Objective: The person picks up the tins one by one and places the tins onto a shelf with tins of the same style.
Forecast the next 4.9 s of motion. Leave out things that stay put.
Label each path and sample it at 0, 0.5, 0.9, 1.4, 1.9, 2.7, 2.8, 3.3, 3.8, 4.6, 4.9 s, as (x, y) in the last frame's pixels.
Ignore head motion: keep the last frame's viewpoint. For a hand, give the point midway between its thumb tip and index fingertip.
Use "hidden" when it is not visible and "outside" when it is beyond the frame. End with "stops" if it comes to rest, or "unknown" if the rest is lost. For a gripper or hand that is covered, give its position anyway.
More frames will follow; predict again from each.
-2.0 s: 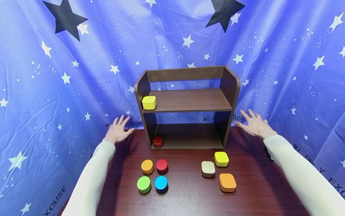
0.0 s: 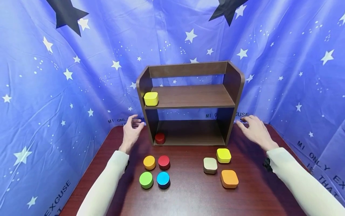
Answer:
left hand: (143, 120) (149, 120) (150, 121) stops
right hand: (242, 121) (244, 129) (244, 136) (239, 146) (235, 153) (231, 155) (231, 156) (229, 157) (226, 156) stops

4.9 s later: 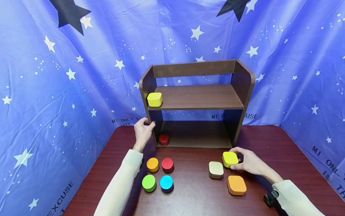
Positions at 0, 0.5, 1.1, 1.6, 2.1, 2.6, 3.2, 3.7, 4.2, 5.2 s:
yellow square tin: (230, 159) (228, 156) (221, 152) (212, 146) (203, 138) (198, 128) (187, 118) (181, 113) (176, 105) (173, 100)
right hand: (233, 162) (230, 158) (224, 153) (214, 147) (206, 139) (200, 128) (190, 119) (184, 113) (178, 106) (176, 99)

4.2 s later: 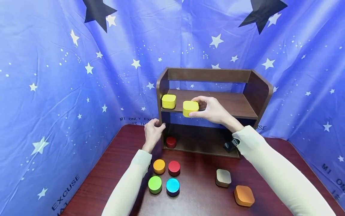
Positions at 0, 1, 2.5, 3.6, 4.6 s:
yellow square tin: (191, 109) (187, 103) stops
right hand: (193, 109) (190, 103) (197, 102) (210, 109) (219, 128)

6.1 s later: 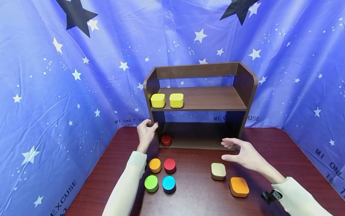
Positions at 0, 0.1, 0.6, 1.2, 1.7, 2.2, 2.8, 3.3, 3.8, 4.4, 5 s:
right hand: (225, 150) (226, 151) (228, 158) (228, 165) (227, 170) (225, 173) (223, 174) (222, 173) (222, 173) (221, 172) (222, 169)

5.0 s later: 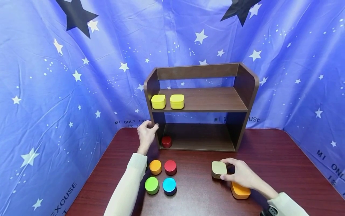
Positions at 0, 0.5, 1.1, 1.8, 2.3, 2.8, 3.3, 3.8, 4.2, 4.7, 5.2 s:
gold square tin: (219, 170) (219, 165) (216, 159) (215, 154) (215, 152) (214, 147) (212, 140) (210, 130) (209, 125) (208, 117) (205, 111)
right hand: (223, 171) (222, 167) (220, 160) (219, 155) (218, 152) (217, 147) (216, 140) (214, 130) (213, 125) (212, 116) (209, 110)

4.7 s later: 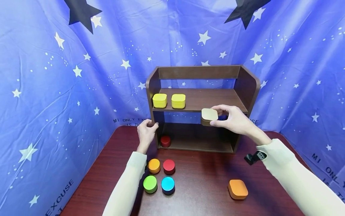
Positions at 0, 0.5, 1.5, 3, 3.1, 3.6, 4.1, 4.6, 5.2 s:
gold square tin: (209, 117) (206, 111) (201, 103) stops
right hand: (213, 117) (210, 111) (205, 102) (203, 101) (204, 100) (209, 101) (218, 105) (224, 113) (231, 130)

